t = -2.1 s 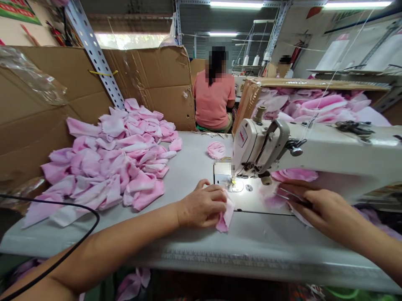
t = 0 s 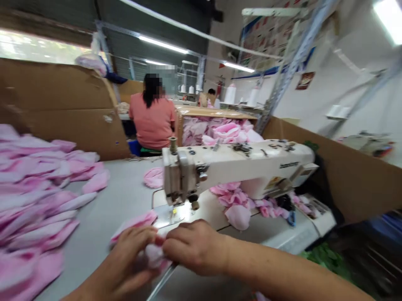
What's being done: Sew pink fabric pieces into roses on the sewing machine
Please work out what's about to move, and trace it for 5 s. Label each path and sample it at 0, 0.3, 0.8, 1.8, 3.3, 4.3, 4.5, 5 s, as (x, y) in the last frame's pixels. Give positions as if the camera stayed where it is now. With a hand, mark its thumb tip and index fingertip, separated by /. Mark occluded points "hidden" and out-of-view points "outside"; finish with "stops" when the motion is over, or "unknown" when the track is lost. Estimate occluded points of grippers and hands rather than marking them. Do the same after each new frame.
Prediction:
folded pink fabric piece: (134, 225) (134, 225) (134, 225) (134, 225) (132, 238) (161, 237) (165, 229) (167, 224)
flat pink fabric petal: (155, 256) (169, 254) (174, 254) (172, 259) (166, 263) (172, 259) (174, 250) (175, 249)
metal tweezers: (162, 283) (182, 287) (189, 290) (184, 294) (183, 290) (184, 281) (185, 268) (190, 269)
left hand: (157, 263)/(160, 244) (162, 257)/(164, 258) (168, 265)/(180, 254) (168, 264)/(171, 267) (123, 256)/(141, 245) (169, 247)/(168, 253) (171, 250)/(172, 245) (172, 246)/(176, 238)
right hand: (170, 258)/(167, 254) (180, 266)/(172, 264) (191, 269)/(174, 266) (185, 266)/(173, 261) (183, 269)/(173, 262) (182, 263)/(176, 261) (189, 255)/(182, 257) (195, 249)/(179, 243)

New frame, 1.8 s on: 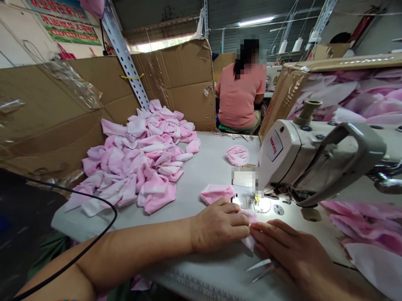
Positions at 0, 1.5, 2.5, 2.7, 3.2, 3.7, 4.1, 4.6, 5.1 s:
folded pink fabric piece: (218, 193) (218, 191) (250, 207) (251, 200) (253, 197) stops
flat pink fabric petal: (249, 229) (242, 227) (249, 229) (252, 222) stops
metal tweezers: (261, 268) (259, 264) (260, 256) (262, 246) (269, 252) (264, 248) stops
left hand: (246, 232)/(247, 234) (207, 199)/(220, 199) (250, 218)/(246, 221) (250, 220)/(250, 217) (250, 218)/(255, 213) (252, 217)/(255, 213) (250, 222)/(258, 213) (246, 220)/(257, 214) (248, 218)/(257, 211)
right hand: (264, 246)/(250, 231) (261, 246)/(250, 232) (260, 240)/(252, 233) (268, 237)/(260, 234) (276, 237)/(257, 219) (277, 238)/(255, 223) (276, 237)/(256, 223) (282, 240)/(262, 226) (277, 240)/(257, 221)

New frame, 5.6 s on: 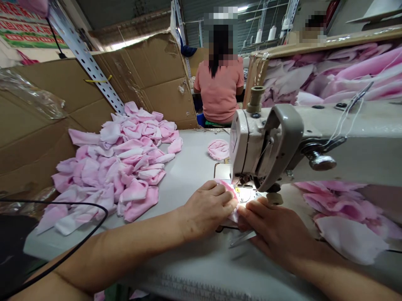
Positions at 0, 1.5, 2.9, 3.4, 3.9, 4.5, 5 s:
flat pink fabric petal: (234, 214) (232, 215) (236, 215) (236, 209) (237, 207) (235, 205) (233, 205)
metal tweezers: (242, 238) (252, 224) (253, 201) (253, 197) (252, 195) (256, 197) (252, 209)
left hand: (233, 209)/(236, 204) (234, 211)/(238, 210) (232, 213)/(239, 214) (235, 211)/(237, 209) (231, 208)/(235, 206) (235, 205)/(232, 207) (233, 200)/(236, 204)
right hand: (256, 231)/(238, 214) (256, 221)/(248, 215) (260, 202)/(264, 210) (261, 197)/(264, 202) (260, 195)/(260, 196) (269, 199)/(266, 201) (261, 208)/(261, 212)

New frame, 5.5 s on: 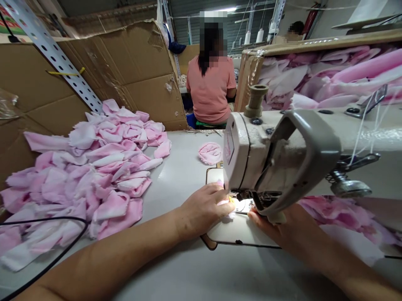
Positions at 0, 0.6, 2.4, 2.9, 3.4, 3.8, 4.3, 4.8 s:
folded pink fabric piece: (222, 191) (220, 190) (221, 191) (223, 190) (216, 196) stops
small pink fabric petal: hidden hidden hidden hidden (316, 249) (245, 239) (234, 239) (230, 230)
metal tweezers: (247, 213) (244, 220) hidden (394, 234) (361, 277) (276, 248) (261, 247) (253, 237)
left hand: (231, 210)/(232, 212) (231, 216)/(233, 219) (215, 194)/(223, 197) (216, 199)/(225, 204) (225, 229)/(212, 225) (246, 254)/(238, 235) (236, 243)/(238, 244) (232, 230)/(232, 237)
right hand: (258, 212)/(255, 214) (252, 217)/(252, 223) unknown

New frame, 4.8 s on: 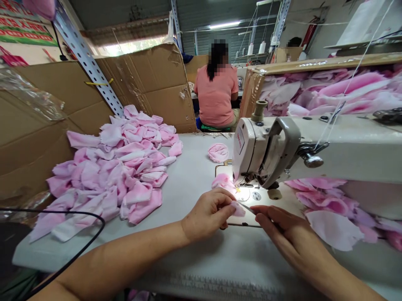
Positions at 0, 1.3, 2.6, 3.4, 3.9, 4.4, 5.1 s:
folded pink fabric piece: (223, 183) (223, 183) (228, 189) (231, 196) stops
small pink fabric petal: (237, 209) (241, 215) (214, 237) (221, 247) (239, 202) (242, 195) (243, 194)
metal tweezers: (256, 214) (259, 223) (227, 233) (234, 240) (265, 234) (259, 229) (262, 234)
left hand: (240, 206)/(239, 214) (232, 208)/(233, 205) (222, 188)/(231, 186) (229, 199)/(233, 198) (231, 195)/(231, 196) (237, 196)/(233, 198) (240, 195)/(234, 195)
right hand: (259, 217)/(250, 212) (259, 226)/(260, 236) (234, 229)/(233, 239) (244, 239)/(239, 247) (242, 211)/(250, 222) (242, 203)/(242, 212) (244, 207)/(245, 214)

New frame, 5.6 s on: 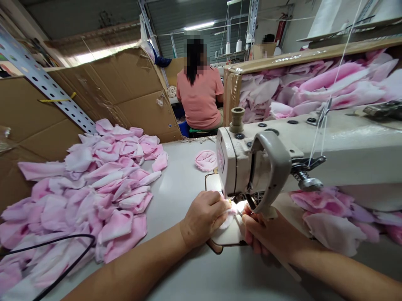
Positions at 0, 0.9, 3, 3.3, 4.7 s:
folded pink fabric piece: (226, 214) (223, 202) (218, 200) (220, 198) (226, 214)
metal tweezers: (270, 247) (274, 246) (250, 211) (251, 212) (252, 214)
right hand: (243, 220)/(249, 240) (243, 220)/(251, 238) (262, 212)/(252, 222) (263, 217)/(252, 217) (262, 219)/(265, 229)

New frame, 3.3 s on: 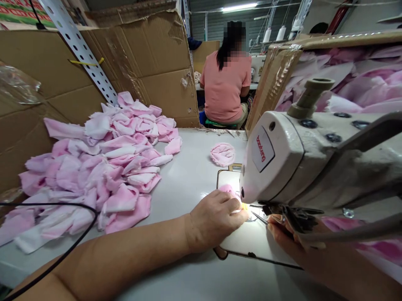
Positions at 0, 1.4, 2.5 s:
folded pink fabric piece: (231, 196) (237, 216) (232, 200)
left hand: (243, 221)/(247, 218) (244, 216)/(239, 216) (243, 222)/(245, 220)
right hand: (280, 230)/(264, 226) (278, 232)/(279, 244) (277, 230)/(276, 244)

